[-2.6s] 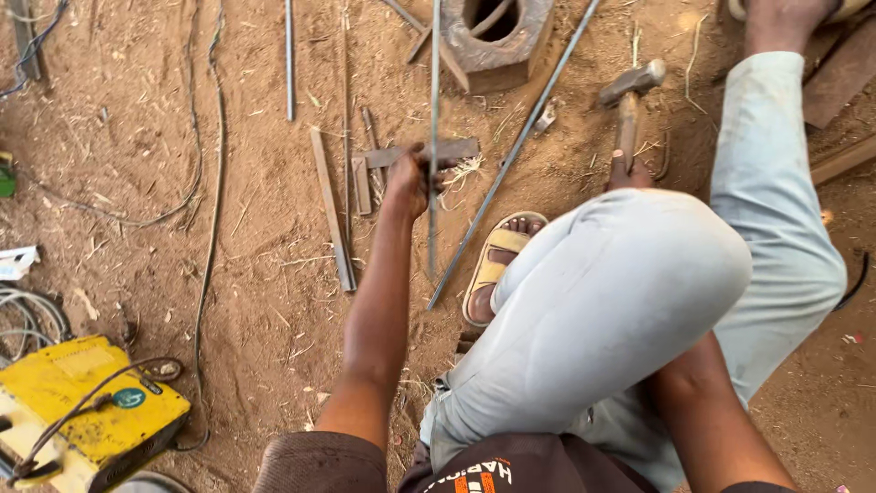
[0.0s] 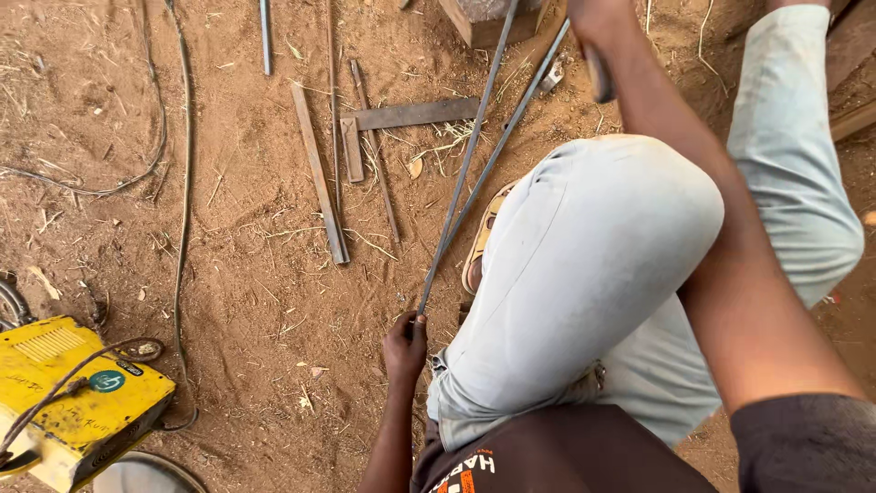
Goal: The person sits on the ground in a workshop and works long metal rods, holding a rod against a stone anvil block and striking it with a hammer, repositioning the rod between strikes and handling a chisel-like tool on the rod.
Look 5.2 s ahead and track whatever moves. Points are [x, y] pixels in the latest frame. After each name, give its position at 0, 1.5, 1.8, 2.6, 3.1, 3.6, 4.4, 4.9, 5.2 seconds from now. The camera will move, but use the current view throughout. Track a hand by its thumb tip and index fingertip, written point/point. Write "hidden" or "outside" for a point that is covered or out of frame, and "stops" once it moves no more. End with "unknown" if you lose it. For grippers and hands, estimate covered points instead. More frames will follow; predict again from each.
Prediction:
wooden-handled hammer: [595, 66] [678, 123] [674, 116] [652, 96] [648, 90] [648, 89] [674, 1] [570, 16] [578, 26]
long grey metal rod: [472, 144] [504, 60] stops
long grey metal rod: [266, 34] hidden hidden [487, 24] outside outside [489, 50] [478, 56] [489, 53]
left hand: [422, 319]/[418, 317] [302, 94]/[302, 95] unknown
right hand: outside/[577, 2] [662, 150]/[660, 160] [659, 143]/[658, 157] outside outside outside [662, 30]/[662, 15] outside/[557, 20] outside

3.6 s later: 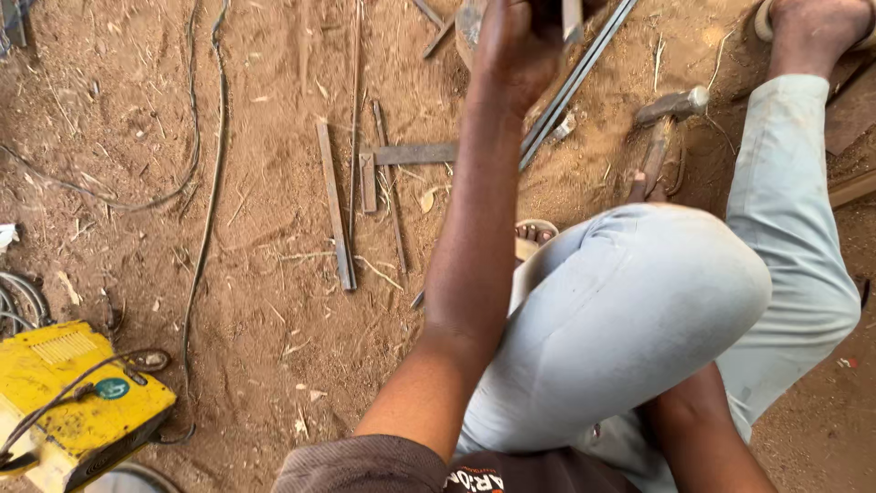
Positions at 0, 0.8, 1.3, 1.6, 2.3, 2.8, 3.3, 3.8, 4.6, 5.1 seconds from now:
wooden-handled hammer: [658, 141] [678, 67] [582, 72] [589, 82] [582, 73] [568, 74] [597, 77] [593, 66] [587, 31] [578, 76]
long grey metal rod: [572, 16] [503, 100] [493, 104] [503, 102] [514, 94] [515, 83] [556, 55] [535, 66] [508, 79] [511, 81]
left hand: outside [496, 179]/[498, 202] [496, 175]/[499, 193] [507, 147]/[520, 175] [519, 114]/[523, 141] [520, 104]/[525, 130] [540, 42]/[568, 42] unknown
right hand: outside [666, 93]/[667, 78] [574, 53]/[570, 74] [591, 23]/[590, 46] [577, 54]/[575, 67] [562, 69]/[573, 75] [588, 94]/[589, 109] [585, 93]/[587, 108] [576, 36]/[587, 10] [569, 91]/[571, 99]

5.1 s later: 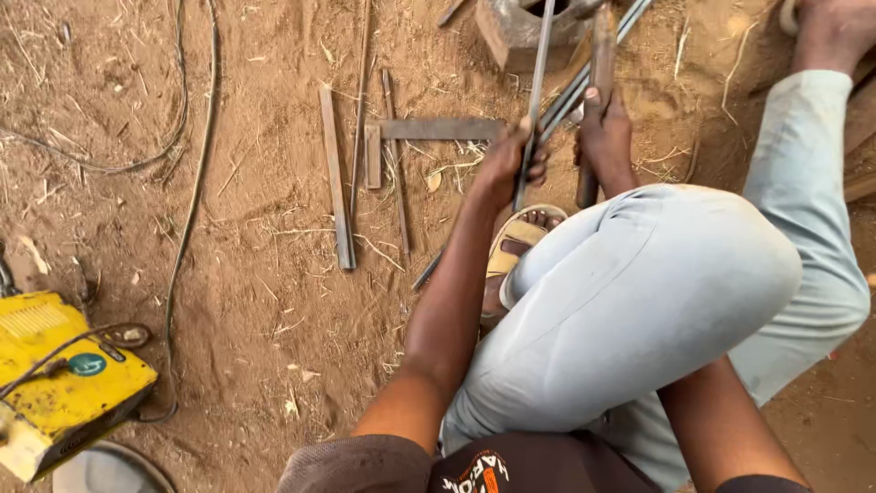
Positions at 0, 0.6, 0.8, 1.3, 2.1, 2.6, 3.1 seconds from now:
wooden-handled hammer: [602, 62] [597, 75] [598, 60] [624, 26] [596, 52] [596, 64] [604, 84]
long grey metal rod: [541, 62] outside [577, 31] [531, 58] [552, 40] [572, 4] [496, 112]
left hand: [526, 120]/[541, 135] outside [564, 16]/[589, 38] [524, 117]/[523, 133] [548, 61]/[567, 76] outside [450, 280]/[445, 270]
right hand: [593, 77]/[592, 86] [583, 89]/[604, 90] [586, 92]/[607, 85] [611, 38]/[613, 37] [584, 90]/[598, 96] [585, 87]/[604, 92] [598, 111]/[600, 123]

